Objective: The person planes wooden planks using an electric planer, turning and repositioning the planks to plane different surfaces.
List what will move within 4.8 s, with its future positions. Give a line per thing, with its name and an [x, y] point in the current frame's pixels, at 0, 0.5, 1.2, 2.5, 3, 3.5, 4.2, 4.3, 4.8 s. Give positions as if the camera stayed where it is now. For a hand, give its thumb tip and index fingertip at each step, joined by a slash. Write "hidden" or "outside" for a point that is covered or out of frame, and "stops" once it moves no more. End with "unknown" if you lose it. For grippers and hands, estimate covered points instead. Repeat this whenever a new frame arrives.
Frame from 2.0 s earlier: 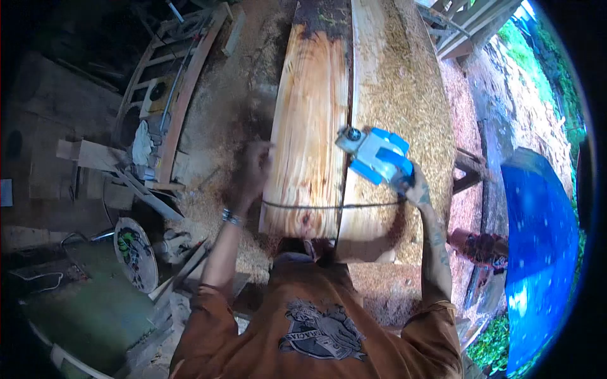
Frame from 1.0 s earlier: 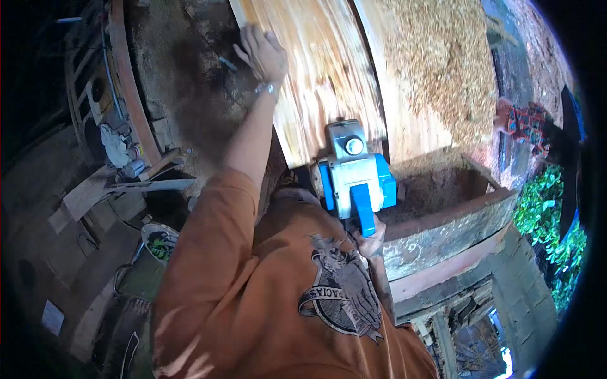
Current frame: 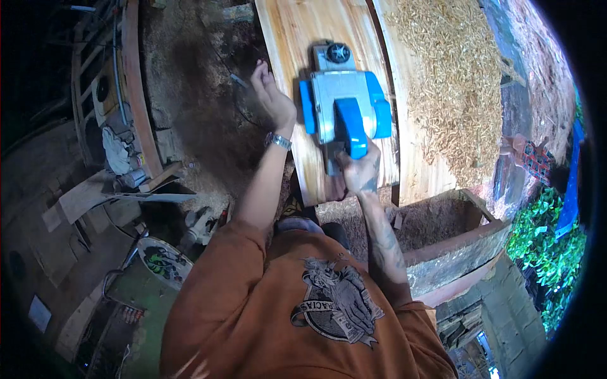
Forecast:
blue and silver electric planer: [341, 102] outside [376, 198] outside [394, 201] [389, 84] outside [350, 7] [393, 199]
black power cord: [345, 196] [349, 146] hidden [367, 132] [380, 150] [395, 172] [367, 108] [375, 125] [375, 167]
left hand: [264, 76]/[264, 64] [272, 74]/[269, 65] [281, 74]/[275, 68] [276, 70]/[272, 66] [280, 72]/[274, 68] [279, 71]/[274, 68] [277, 69]/[272, 65] [277, 68]/[274, 65] [279, 74]/[275, 72]
right hand: [341, 152]/[345, 145] [323, 22]/[329, 16] [372, 240]/[375, 233] outside/[342, 3] [389, 242]/[393, 237] [394, 123]/[395, 123] outside outside [389, 242]/[393, 241]

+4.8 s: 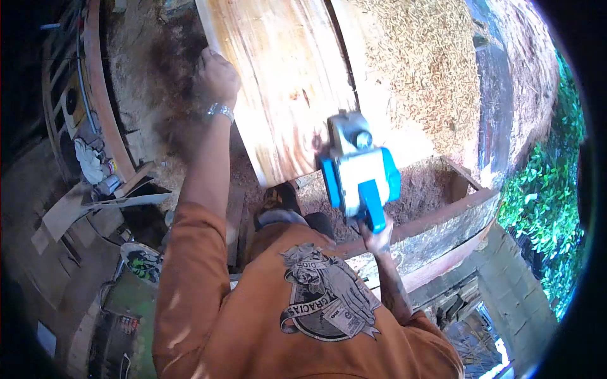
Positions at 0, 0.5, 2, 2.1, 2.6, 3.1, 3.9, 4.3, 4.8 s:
blue and silver electric planer: [359, 171] [354, 128] [328, 141] [332, 180] [318, 124] outside [268, 25] [306, 194] [284, 146]
black power cord: [331, 136] [334, 187] hidden hidden [302, 188] [302, 117] [295, 157] [284, 160] [271, 163]
right hand: [360, 220]/[365, 218] [360, 181]/[362, 172] [332, 195]/[336, 188] [331, 227]/[335, 222] [319, 179]/[324, 171] [281, 24]/[288, 19] [283, 59]/[284, 56] [307, 239]/[311, 229] [284, 199]/[287, 190]

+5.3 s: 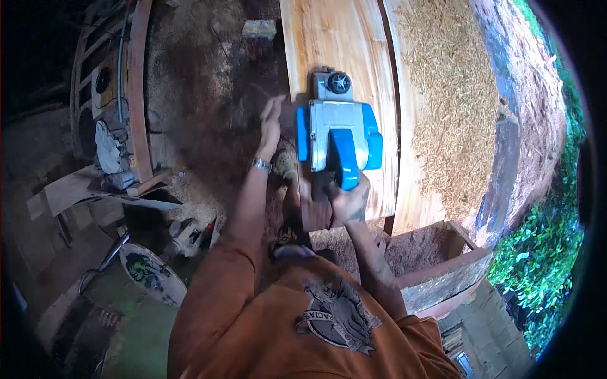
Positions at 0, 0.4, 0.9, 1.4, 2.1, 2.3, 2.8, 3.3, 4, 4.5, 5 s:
blue and silver electric planer: [337, 129] [320, 41] outside outside outside outside [324, 21] outside outside outside outside
black power cord: [331, 220] [326, 177] [331, 136] [331, 117] [273, 21] outside [169, 41] [224, 30] outside [234, 8] outside
left hand: [278, 102]/[283, 98] [303, 182]/[304, 183] [286, 203]/[284, 203] [223, 177]/[227, 176] [183, 46]/[191, 52] [170, 36]/[174, 37] [166, 3]/[170, 6] [187, 5]/[193, 4] outside outside outside
right hand: [331, 181]/[336, 177] [319, 71]/[323, 69] outside outside outside outside [314, 54]/[319, 52] outside outside outside outside

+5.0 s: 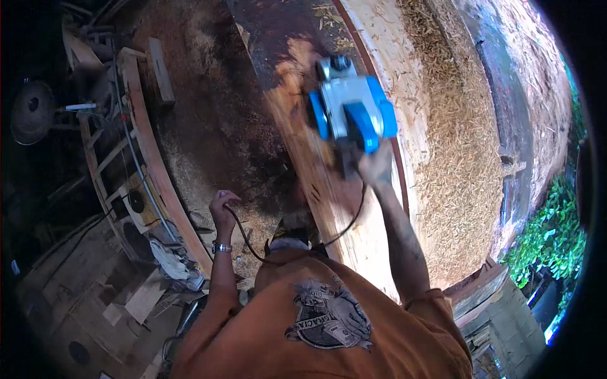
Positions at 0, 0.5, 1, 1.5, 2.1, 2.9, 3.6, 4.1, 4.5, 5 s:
blue and silver electric planer: [349, 106] [314, 10] [394, 235] [392, 173] [343, 26] [399, 265] [400, 183] [350, 30] [355, 45] [403, 296]
black power cord: [318, 247] [318, 198] [298, 279] [343, 272] [342, 204] [330, 282] [335, 277] [342, 219] [330, 215] [344, 316]
left hand: [227, 194]/[238, 199] [229, 193]/[235, 192] [253, 206]/[263, 215] [260, 204]/[267, 209] [245, 195]/[254, 199] [269, 227]/[277, 231] [249, 220]/[257, 226] [244, 208]/[250, 210] [212, 222]/[218, 219] [269, 271]/[274, 269]
right hand: [352, 144]/[357, 138] [318, 21]/[326, 25] [394, 273]/[395, 264] [397, 213]/[398, 203] [349, 45]/[355, 47] [413, 293]/[405, 286] [415, 210]/[406, 216] [363, 22]/[358, 45] [365, 47]/[357, 69] [404, 316]/[401, 311]

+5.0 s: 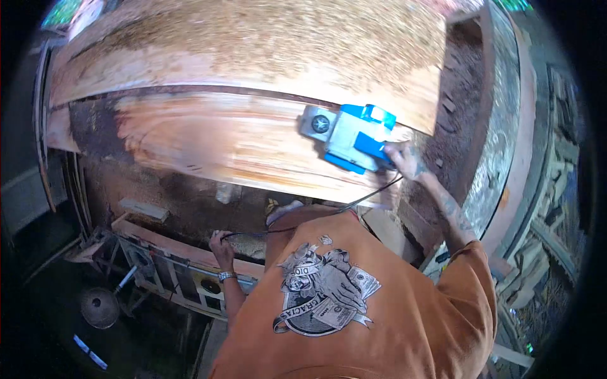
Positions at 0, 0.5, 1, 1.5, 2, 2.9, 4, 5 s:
blue and silver electric planer: [354, 135] [418, 146] [360, 123] [263, 108] [165, 104] [281, 110] [386, 131] [169, 102]
black power cord: [318, 217] [363, 218] [342, 213] [299, 205] [267, 181] [322, 208] [351, 208] [264, 177]
left hand: [227, 237]/[231, 234] [278, 247]/[283, 242] [261, 250]/[267, 245] [242, 245]/[245, 241] [235, 244]/[240, 238] [242, 243]/[245, 238] [263, 238]/[269, 234] [234, 241]/[238, 234]
right hand: [387, 149]/[385, 149] [451, 157]/[448, 160] [393, 132]/[392, 137] [287, 111]/[297, 118] [168, 103]/[188, 107] [305, 123]/[310, 124] [418, 141]/[419, 148] [175, 99]/[194, 104]

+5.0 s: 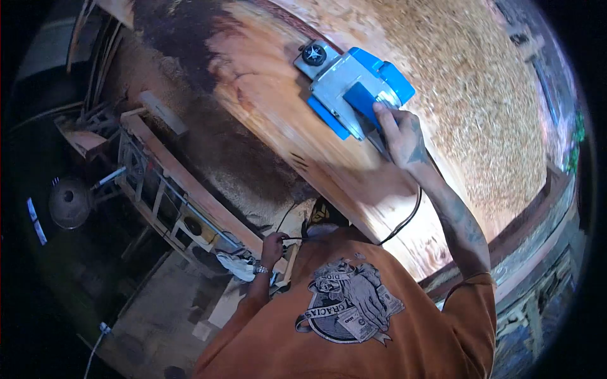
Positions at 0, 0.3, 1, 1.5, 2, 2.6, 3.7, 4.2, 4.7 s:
blue and silver electric planer: [351, 89] [274, 35] [212, 22] [347, 227] [256, 160] [171, 76] [103, 19] [102, 12] [90, 8]
black power cord: [381, 243] [363, 215] [285, 188] [285, 259] [262, 260] [186, 183] [111, 84] [105, 65] [94, 48]
left hand: [278, 242]/[286, 236] [276, 235]/[282, 229] [244, 244]/[247, 237] [248, 262]/[249, 252] [218, 286]/[217, 279] [181, 228]/[185, 224] [123, 152]/[126, 148] [109, 119]/[111, 117] [99, 89]/[103, 88]
right hand: [375, 106]/[378, 120] [288, 29]/[311, 54] [209, 12]/[235, 18] [367, 257]/[366, 244] [270, 176]/[286, 174] [172, 74]/[194, 79] [101, 18]/[113, 19] [98, 15]/[111, 13] [87, 10]/[97, 10]

